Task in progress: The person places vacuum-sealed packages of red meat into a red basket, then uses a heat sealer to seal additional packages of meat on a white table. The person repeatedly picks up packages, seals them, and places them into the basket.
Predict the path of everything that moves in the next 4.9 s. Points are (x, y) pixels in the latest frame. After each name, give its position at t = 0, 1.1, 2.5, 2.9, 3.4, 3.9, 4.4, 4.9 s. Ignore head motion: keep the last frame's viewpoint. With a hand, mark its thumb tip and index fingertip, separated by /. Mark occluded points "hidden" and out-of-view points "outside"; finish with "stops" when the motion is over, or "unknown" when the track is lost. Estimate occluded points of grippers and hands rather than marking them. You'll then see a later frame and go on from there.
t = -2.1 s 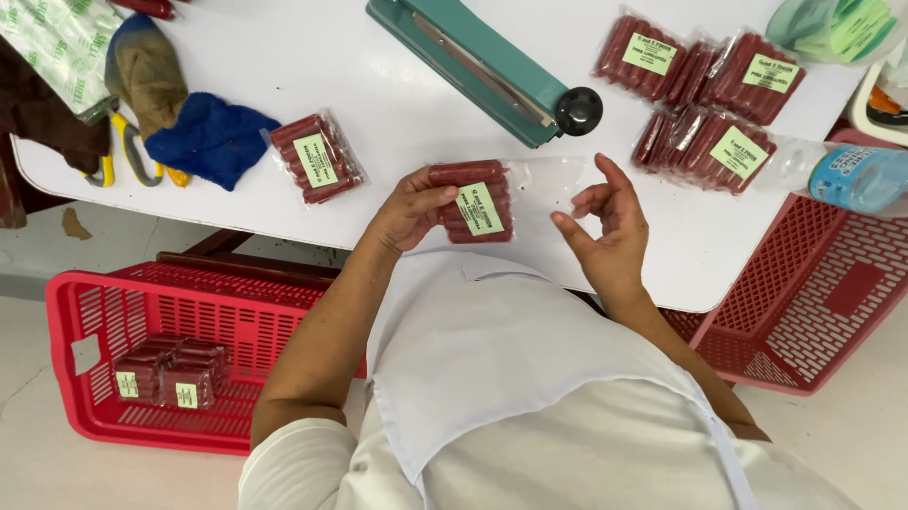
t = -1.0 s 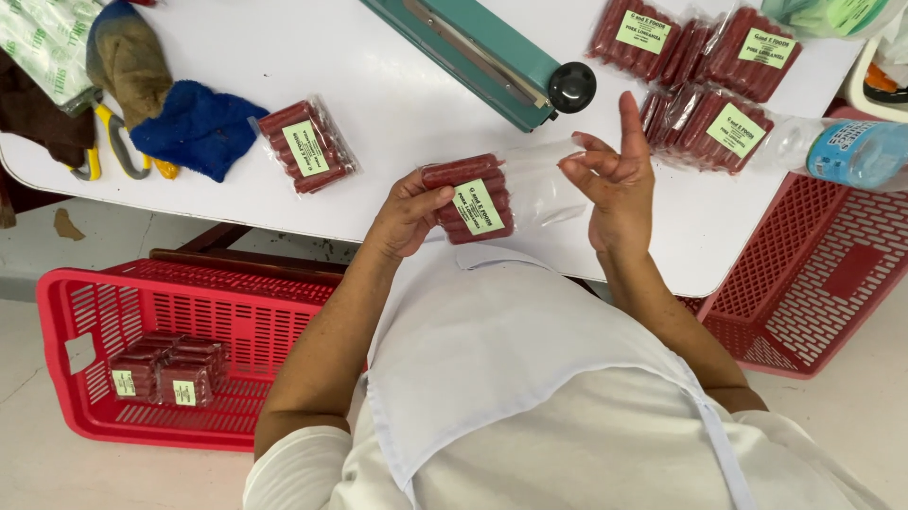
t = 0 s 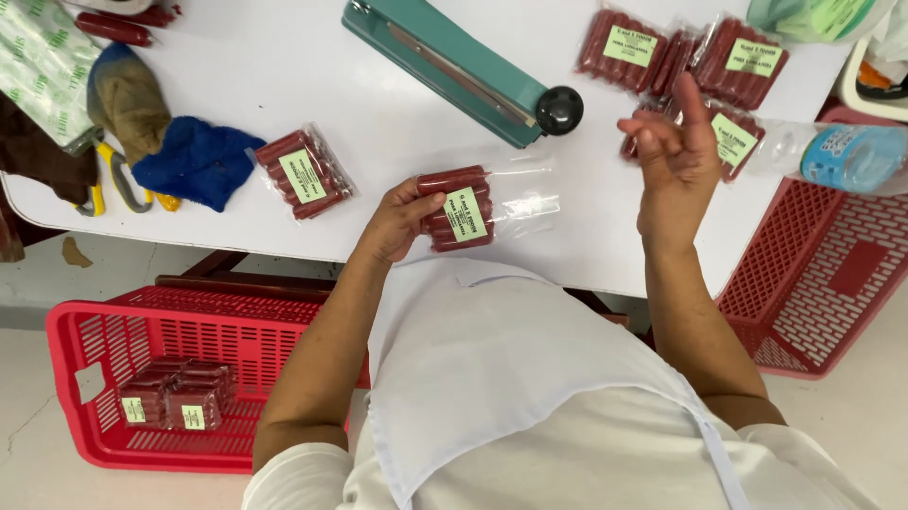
labelled pack of red sausages: (460, 208) (446, 102) (442, 104) (411, 192) (310, 198) (300, 180) stops
labelled pack of red sausages: (621, 50) (621, 50) (621, 50) (621, 50) (621, 50) (615, 45) (555, 210) (456, 220)
teal heat sealer: (458, 68) (444, 53) (447, 60) (462, 70) stops
left hand: (443, 196)/(446, 186) (417, 96)/(428, 90) (427, 103)/(421, 86) (381, 203)/(392, 153) (302, 184)/(263, 165) (259, 176)/(214, 169) (505, 203)/(497, 178) (427, 167)/(469, 161)
right hand: (642, 130)/(691, 81) (555, 81)/(534, 10) (548, 79)/(519, 25) (470, 205)/(466, 114) (531, 216)/(522, 207) (606, 71)/outside (551, 208)/(575, 193) (484, 195)/(500, 187)

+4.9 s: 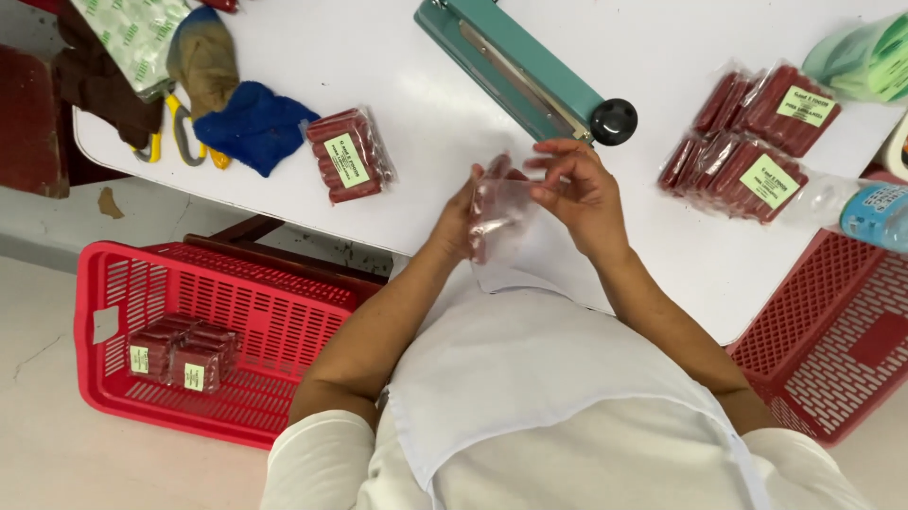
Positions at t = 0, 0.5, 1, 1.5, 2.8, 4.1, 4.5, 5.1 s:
labelled pack of red sausages: (495, 213) (528, 188) (530, 193) (513, 207) (510, 215) (503, 218) stops
left hand: (475, 159)/(515, 161) (530, 173)/(527, 162) (536, 173)/(539, 157) (508, 193)/(518, 173) (503, 205)/(514, 186) (495, 207)/(509, 186) (488, 205)/(506, 184) (489, 211)/(513, 186)
right hand: (528, 190)/(545, 185) (619, 153)/(633, 116) (591, 239)/(614, 186) (592, 242)/(616, 205) (581, 229)/(577, 205) (572, 234)/(585, 226) (645, 219)/(642, 207) (604, 229)/(584, 238)

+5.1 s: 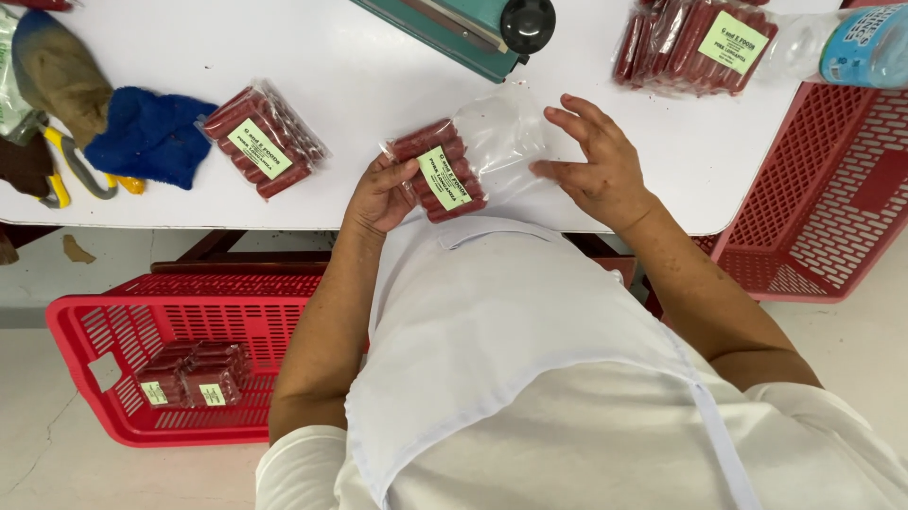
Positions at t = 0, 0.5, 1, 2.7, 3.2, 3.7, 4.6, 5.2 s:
labelled pack of red sausages: (438, 171) (435, 178) (439, 182) (427, 176) (443, 175) (438, 184) (442, 188) (448, 134)
left hand: (419, 166)/(444, 129) (416, 172)/(441, 135) (420, 176)/(445, 143) (418, 167)/(421, 141) (425, 168)/(428, 143) (423, 180)/(425, 151) (422, 184)/(428, 161) (432, 127)/(433, 103)
right hand: (554, 151)/(534, 167) (593, 124)/(599, 128) (532, 142)/(548, 71) (638, 117)/(624, 128) (629, 273)/(634, 266) (573, 150)/(572, 91) (507, 148)/(546, 57) (619, 2)/outside

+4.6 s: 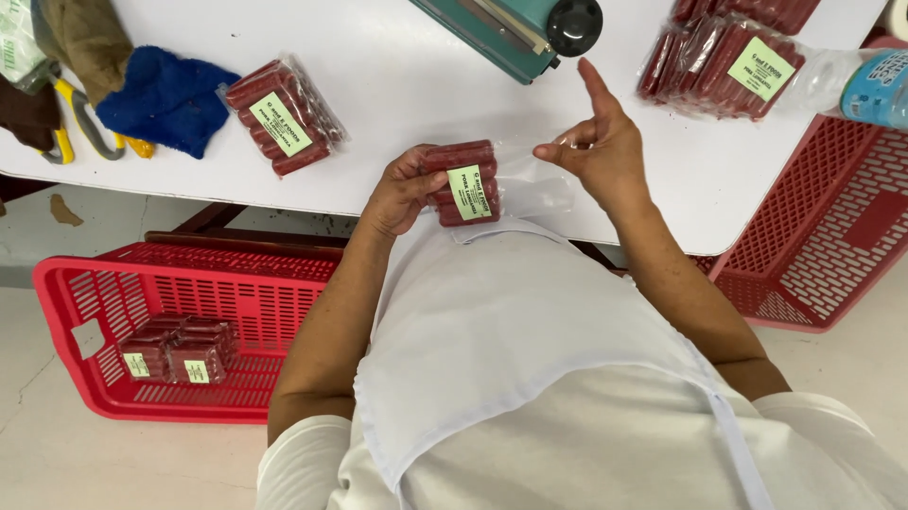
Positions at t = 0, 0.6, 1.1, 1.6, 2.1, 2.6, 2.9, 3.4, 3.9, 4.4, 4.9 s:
labelled pack of red sausages: (465, 184) (475, 131) (441, 27) (444, 23) (443, 25) (444, 22) (442, 25) (419, 128) (414, 171) (415, 176) (419, 177)
teal heat sealer: (505, 27) (505, 27) outside outside outside outside outside (486, 16) stops
left hand: (446, 178)/(453, 156) (461, 122)/(462, 98) (414, 33)/(409, 21) (415, 24)/(410, 24) (414, 25)/(409, 15) (414, 23)/(409, 17) (419, 23)/(415, 9) (403, 139)/(409, 94) (396, 182)/(405, 143) (400, 180)/(408, 137) (407, 182)/(414, 143)
right hand: (535, 151)/(584, 64) (670, 17)/outside outside outside (573, 5)/outside (575, 11)/outside (576, 17)/outside (526, 53)/outside (490, 170)/(485, 79) (476, 195)/(486, 120) (494, 194)/(489, 166)

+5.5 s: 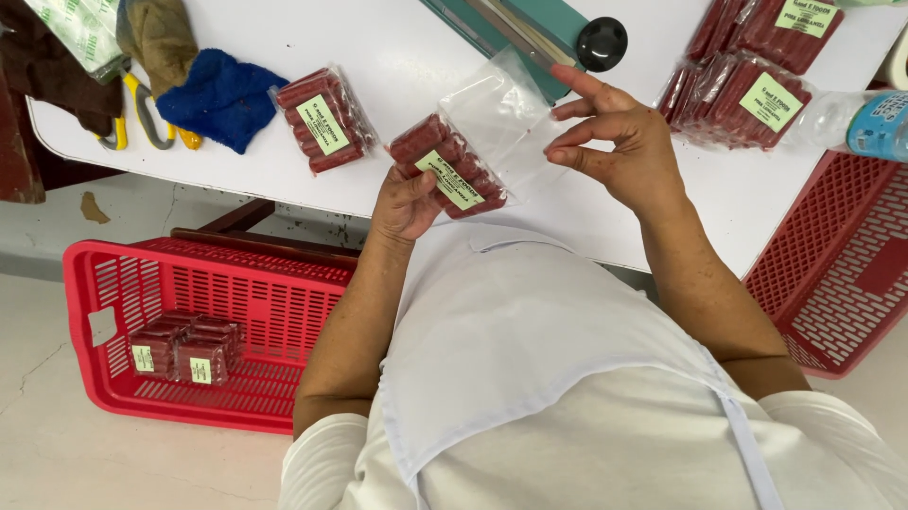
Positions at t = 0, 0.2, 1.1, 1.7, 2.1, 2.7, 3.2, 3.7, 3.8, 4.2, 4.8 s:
labelled pack of red sausages: (448, 167) (450, 163) (446, 175) (463, 194) (461, 192) (468, 190) (461, 188) (455, 191) (457, 188) (439, 192) (448, 202)
left hand: (433, 178)/(442, 138) (434, 173)/(444, 133) (433, 178)/(440, 144) (451, 198)/(459, 161) (449, 197)/(457, 159) (455, 194)/(462, 157) (449, 193)/(457, 157) (442, 190)/(459, 155) (446, 188)/(463, 155) (428, 191)/(442, 156) (435, 201)/(449, 177)
right hand: (547, 154)/(553, 146) (555, 137)/(555, 136) (628, 264)/(635, 213) (580, 183)/(583, 130) (583, 163)/(577, 124) (550, 216)/(540, 163) (559, 185)/(565, 174) (591, 169)/(597, 159) (592, 177)/(598, 168) (648, 280)/(621, 225) (549, 181)/(551, 102)

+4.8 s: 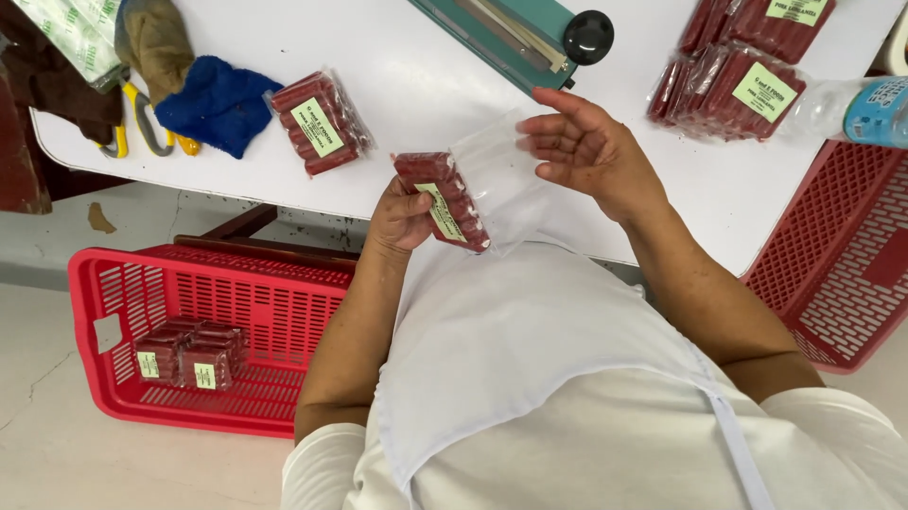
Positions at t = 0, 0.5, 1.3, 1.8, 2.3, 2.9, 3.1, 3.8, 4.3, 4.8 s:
labelled pack of red sausages: (443, 200) (446, 196) (446, 199) (448, 192) (449, 190) (438, 188) (443, 177) (318, 131) (320, 119) (402, 85)
left hand: (430, 199)/(442, 175) (432, 196)/(446, 171) (435, 202)/(445, 169) (438, 192)/(447, 166) (442, 190)/(449, 164) (433, 190)/(439, 162) (439, 180)/(444, 146) (325, 112)/(286, 100) (292, 102)/(244, 97) (374, 138)/(341, 108)
right hand: (540, 174)/(539, 96) (531, 183)/(525, 99) (541, 148)/(524, 109) (535, 200)/(536, 93) (522, 190)/(541, 84) (587, 131)/(621, 58) (529, 168)/(546, 91) (481, 158)/(478, 137) (470, 135)/(465, 138) (432, 90)/(428, 46)

